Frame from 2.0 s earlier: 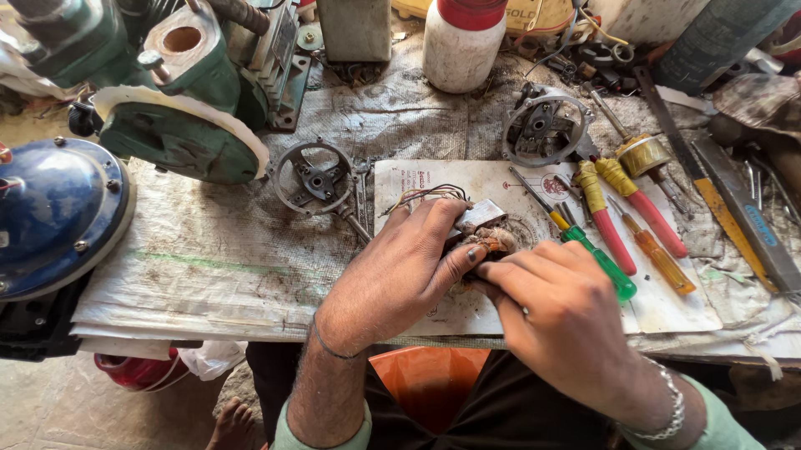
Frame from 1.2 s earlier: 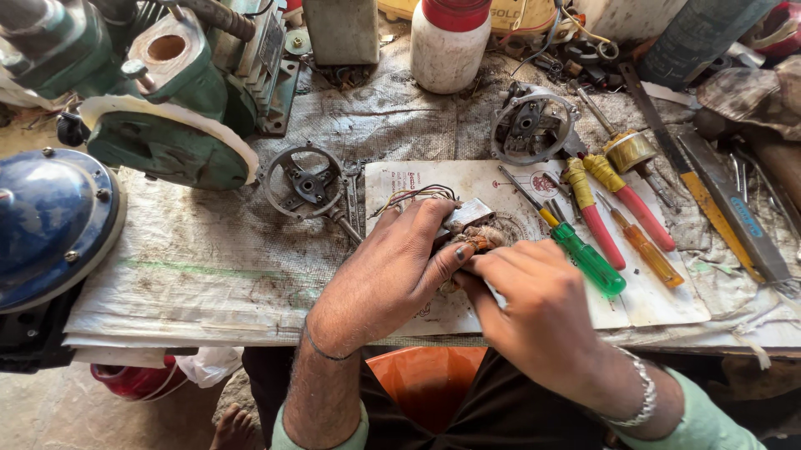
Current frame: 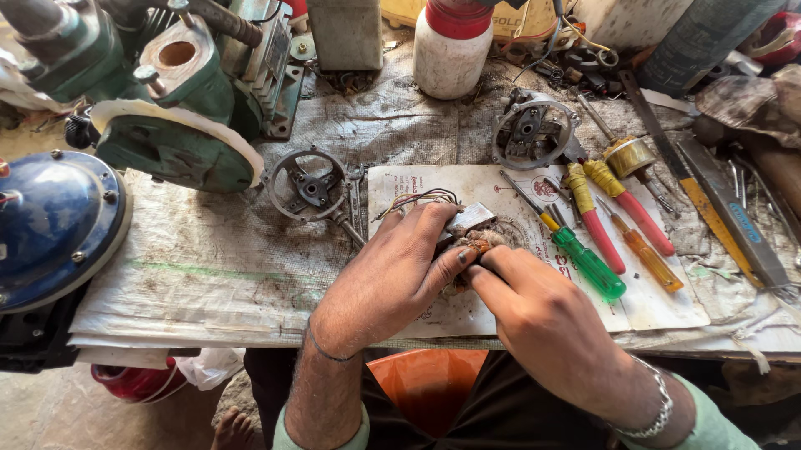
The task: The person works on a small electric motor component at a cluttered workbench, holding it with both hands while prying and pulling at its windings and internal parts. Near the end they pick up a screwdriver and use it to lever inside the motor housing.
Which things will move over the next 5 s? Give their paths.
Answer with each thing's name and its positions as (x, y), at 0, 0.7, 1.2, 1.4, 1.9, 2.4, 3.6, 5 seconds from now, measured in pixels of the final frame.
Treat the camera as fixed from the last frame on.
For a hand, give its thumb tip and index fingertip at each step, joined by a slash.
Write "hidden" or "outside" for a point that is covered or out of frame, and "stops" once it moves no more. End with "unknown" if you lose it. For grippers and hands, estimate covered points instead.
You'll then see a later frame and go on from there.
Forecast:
right hand: (500, 301)/(475, 272) (513, 315)/(484, 278) (497, 299)/(476, 275) (503, 305)/(482, 278) (493, 313)/(480, 284) (501, 307)/(482, 273) (488, 298)/(477, 274) (491, 294)/(483, 280)

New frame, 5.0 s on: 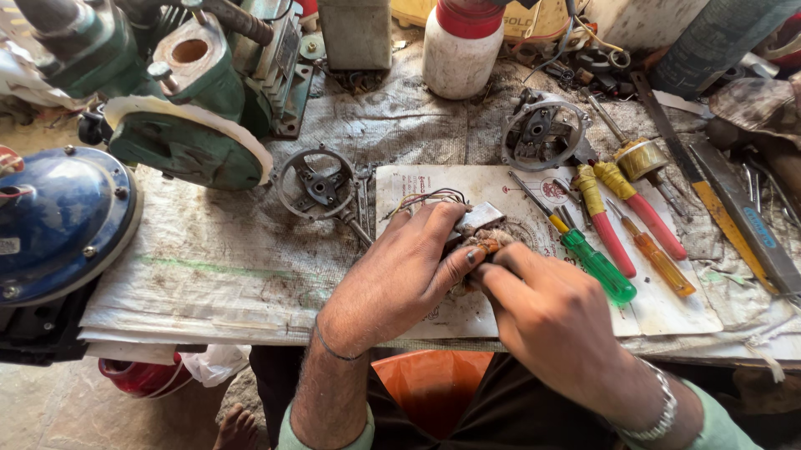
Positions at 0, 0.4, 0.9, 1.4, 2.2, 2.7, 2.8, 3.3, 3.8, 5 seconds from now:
right hand: (498, 296)/(490, 282) (497, 294)/(486, 282) (482, 286)/(482, 274) (501, 305)/(484, 280) (513, 300)/(490, 276) (512, 296)/(494, 276) (511, 295)/(493, 275) (504, 296)/(486, 276) (506, 290)/(491, 270) (512, 298)/(492, 277)

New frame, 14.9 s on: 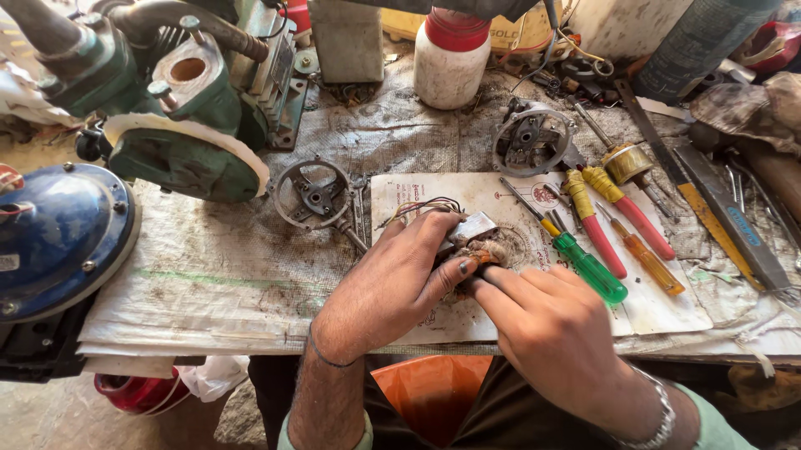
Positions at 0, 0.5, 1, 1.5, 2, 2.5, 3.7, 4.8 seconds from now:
right hand: (502, 312)/(481, 285) (493, 300)/(478, 284) (489, 299)/(471, 280) (490, 297)/(474, 281) (506, 298)/(488, 280) (502, 296)/(484, 281) (496, 298)/(480, 281) (508, 300)/(488, 282)

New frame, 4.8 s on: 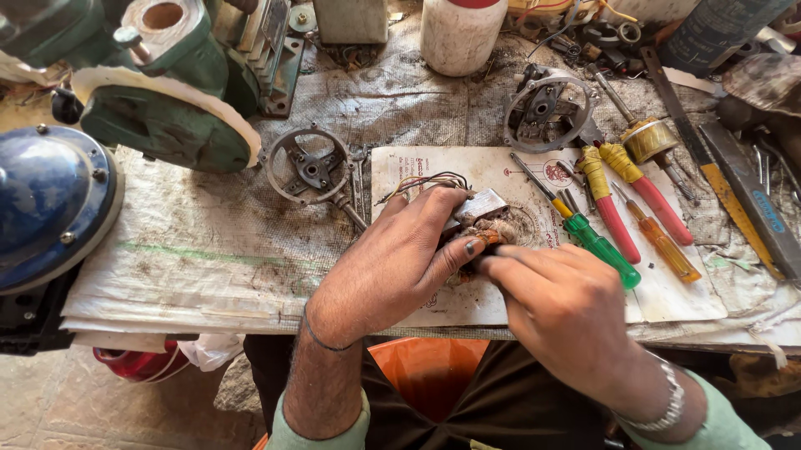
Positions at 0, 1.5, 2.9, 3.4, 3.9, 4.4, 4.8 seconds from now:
dark piece of sandpaper: hidden hidden hidden hidden (516, 291) (564, 213) (547, 205)
left hand: (471, 246)/(464, 195) (471, 244)/(460, 195) (466, 246)/(458, 197) (465, 245)/(456, 195) (471, 253)/(443, 180) (499, 247)/(494, 188) (500, 239)/(510, 191)
right hand: (512, 282)/(492, 262) (500, 272)/(490, 258) (498, 277)/(483, 262) (500, 283)/(483, 261) (547, 304)/(532, 278) (568, 223)/(590, 199) (542, 225)/(558, 201)

